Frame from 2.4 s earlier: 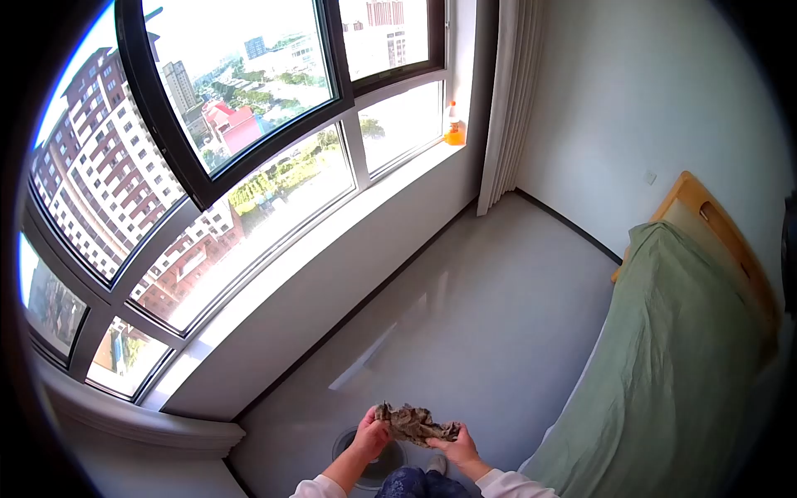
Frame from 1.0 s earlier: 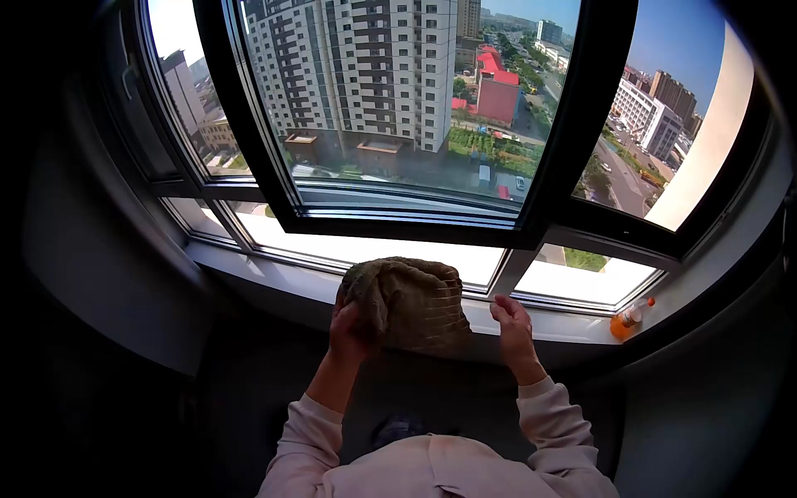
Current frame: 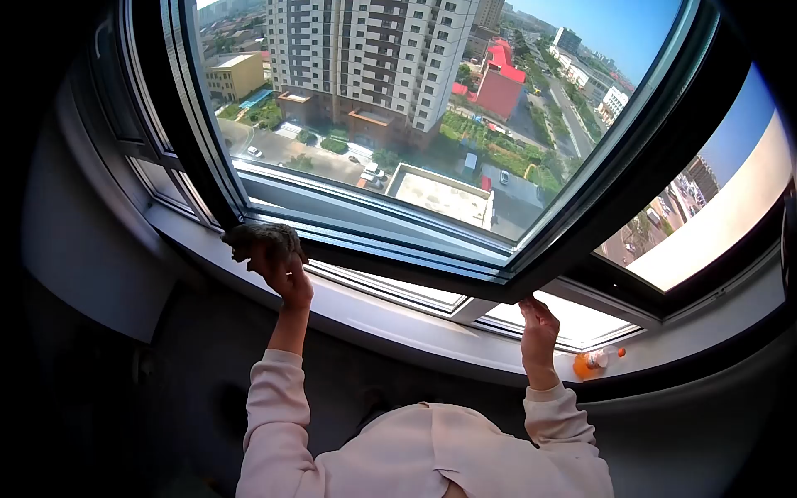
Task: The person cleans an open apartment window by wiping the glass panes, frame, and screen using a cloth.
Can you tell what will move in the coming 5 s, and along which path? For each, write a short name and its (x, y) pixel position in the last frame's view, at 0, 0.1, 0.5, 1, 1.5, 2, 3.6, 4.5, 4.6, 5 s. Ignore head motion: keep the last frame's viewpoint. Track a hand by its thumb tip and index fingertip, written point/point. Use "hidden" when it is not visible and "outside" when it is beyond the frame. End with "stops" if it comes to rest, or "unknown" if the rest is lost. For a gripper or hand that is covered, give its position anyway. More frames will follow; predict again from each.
olive-brown cleaning cloth: (264, 242) (331, 260) (424, 283) (445, 280) (432, 283) (240, 239) hidden hidden hidden outside
left hand: (292, 256)/(289, 242) (372, 280)/(377, 269) (461, 298)/(461, 293) (482, 307)/(492, 294) (458, 304)/(471, 298) (241, 240)/(230, 224) unknown

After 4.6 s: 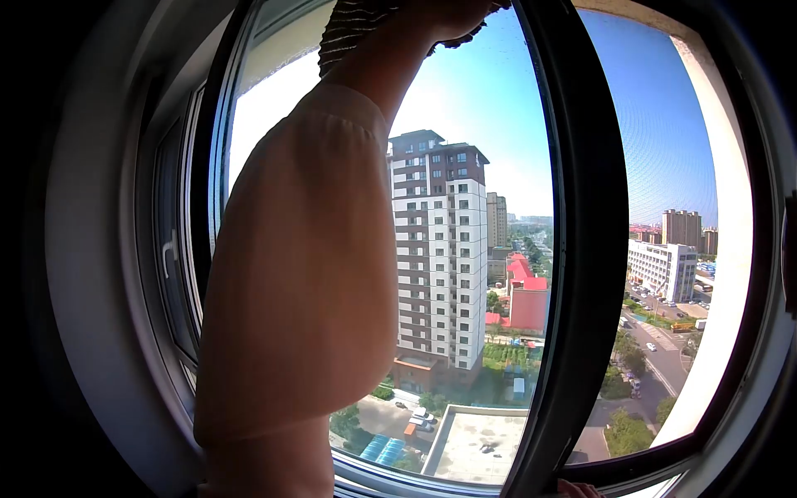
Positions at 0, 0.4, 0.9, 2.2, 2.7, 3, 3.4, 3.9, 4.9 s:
olive-brown cleaning cloth: (386, 22) (429, 206) (458, 75) outside (317, 21) (518, 37) (543, 404) (338, 56) (457, 439)
left hand: (474, 14)/(462, 5) (480, 225)/(490, 184) (541, 93)/(535, 58) outside outside/(358, 1) (604, 36)/(585, 6) (582, 430)/(595, 407) (412, 48)/(405, 25) (498, 454)/(516, 437)
right hand: (569, 483)/(581, 462) (568, 147)/(586, 109) (576, 202)/(613, 134) (684, 224)/(704, 161) (655, 160)/(668, 125) (671, 141)/(672, 115) (678, 127)/(663, 105) (692, 131)/(685, 105) (667, 125)/(660, 103)

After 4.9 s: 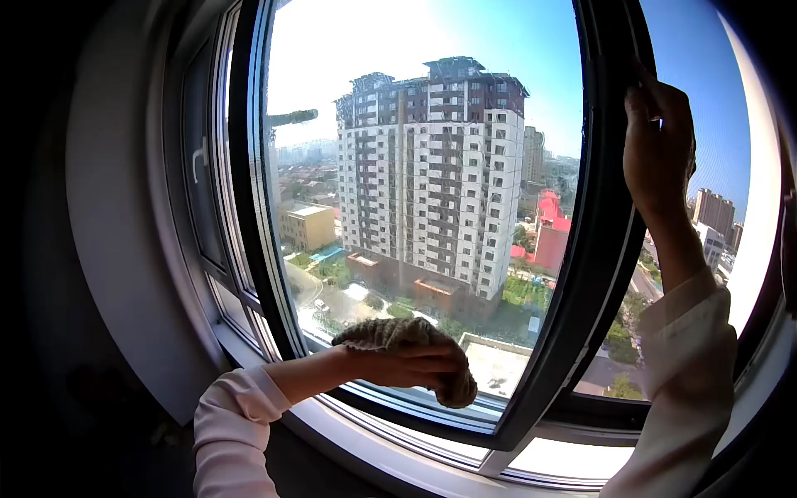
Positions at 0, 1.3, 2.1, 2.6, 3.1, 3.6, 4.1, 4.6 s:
olive-brown cleaning cloth: (408, 350) (463, 422) (292, 304) (446, 232) (633, 196) (543, 390) outside outside
left hand: (441, 371)/(459, 360) (471, 432)/(482, 426) (320, 331)/(302, 306) (483, 268)/(495, 230) (662, 229)/(670, 184) (557, 404)/(563, 387) outside outside
right hand: (642, 93)/(642, 69) (626, 279)/(635, 249) (617, 311)/(624, 284) (633, 311)/(635, 284) (653, 370)/(660, 347) (635, 378)/(643, 353) (614, 353)/(642, 308) (608, 349)/(628, 312)

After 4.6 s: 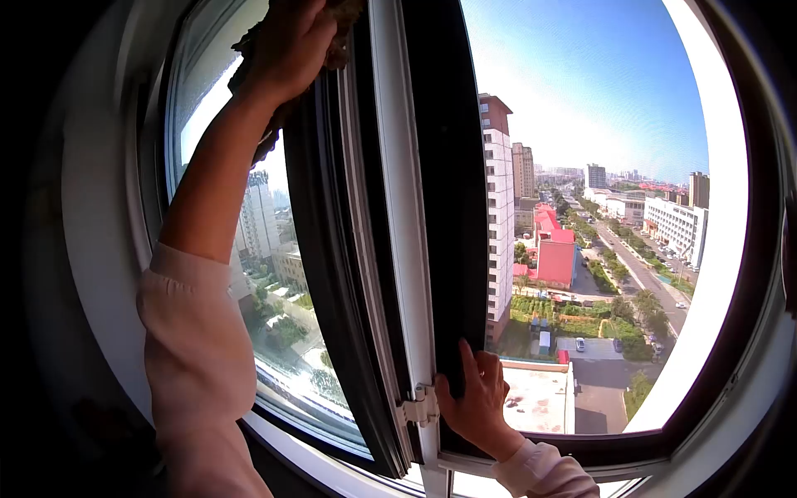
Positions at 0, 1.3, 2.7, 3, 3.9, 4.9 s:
olive-brown cleaning cloth: (296, 50) (489, 191) outside outside outside (707, 141)
left hand: (323, 20)/outside (515, 235)/(500, 197) outside outside outside (707, 157)/(720, 144)
right hand: (441, 384)/(465, 344) (574, 461)/(587, 439) (639, 450)/(657, 435) (643, 434)/(668, 418) (703, 331)/(729, 307) (656, 450)/(679, 428)

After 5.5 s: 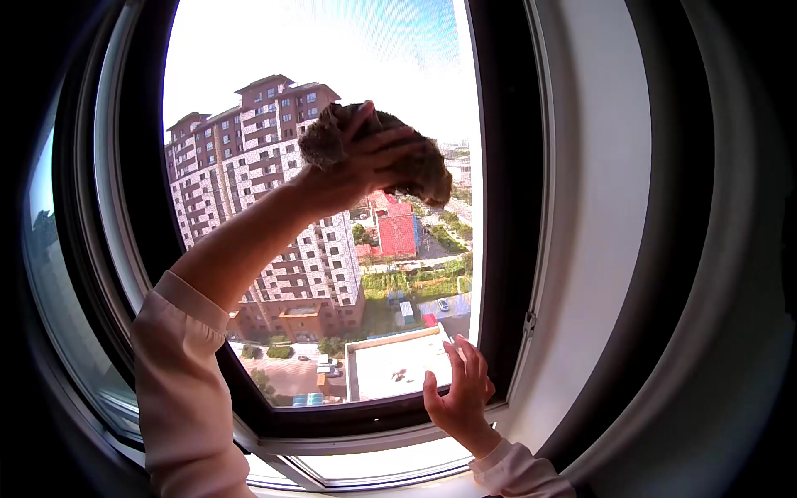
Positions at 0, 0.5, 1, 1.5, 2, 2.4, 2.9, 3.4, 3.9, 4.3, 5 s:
olive-brown cleaning cloth: (377, 152) (321, 215) (287, 37) (369, 302) (320, 322) (211, 203) (298, 425) (349, 374) (304, 413) (348, 410) (297, 420)
left hand: (380, 174)/(409, 174) (357, 254)/(366, 239) (347, 28)/(339, 22) (378, 299)/(400, 289) (339, 324)/(347, 315) (235, 228)/(235, 209) (271, 429)/(281, 410) (383, 385)/(385, 374) (317, 423)/(319, 413) (372, 414)/(372, 402) (297, 422)/(299, 411)
right hand: (429, 377)/(447, 346) (456, 375)/(473, 345) (448, 394)/(465, 362) (441, 401)/(456, 371) (417, 399)/(427, 371) (429, 400)/(439, 374) (441, 427)/(445, 402) (445, 437)/(452, 414) (443, 444)/(453, 422) (449, 449)/(459, 428) (463, 421)/(468, 401)

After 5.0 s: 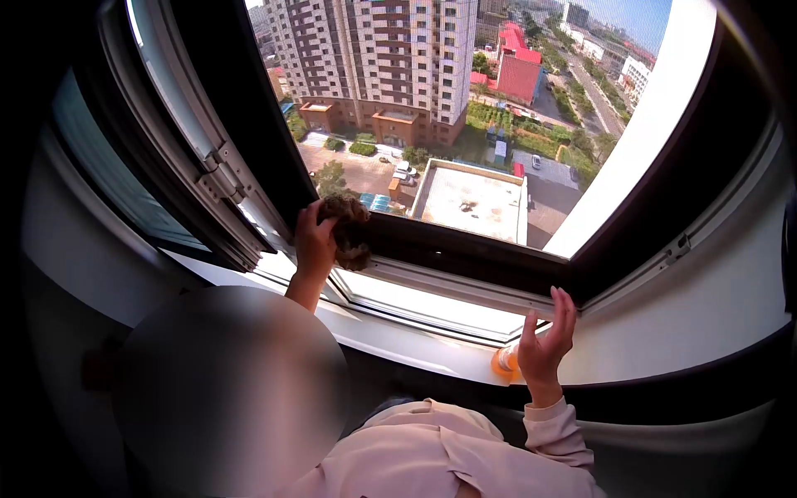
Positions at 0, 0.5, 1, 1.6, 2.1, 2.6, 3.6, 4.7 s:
olive-brown cleaning cloth: (341, 227) (275, 164) (304, 173) (296, 156) (372, 222) (388, 235) (426, 241) (525, 275)
left hand: (340, 230)/(348, 217) (283, 175)/(272, 153) (313, 196)/(310, 169) (301, 179)/(297, 153) (376, 244)/(379, 226) (403, 256)/(395, 241) (430, 249)/(447, 230) (547, 281)/(562, 275)
right hand: (535, 315)/(554, 292) (545, 280)/(564, 260) (544, 279)/(564, 260) (544, 278)/(564, 259) (542, 278)/(563, 258) (542, 279)/(563, 258) (542, 279)/(563, 259) (561, 332)/(578, 317)

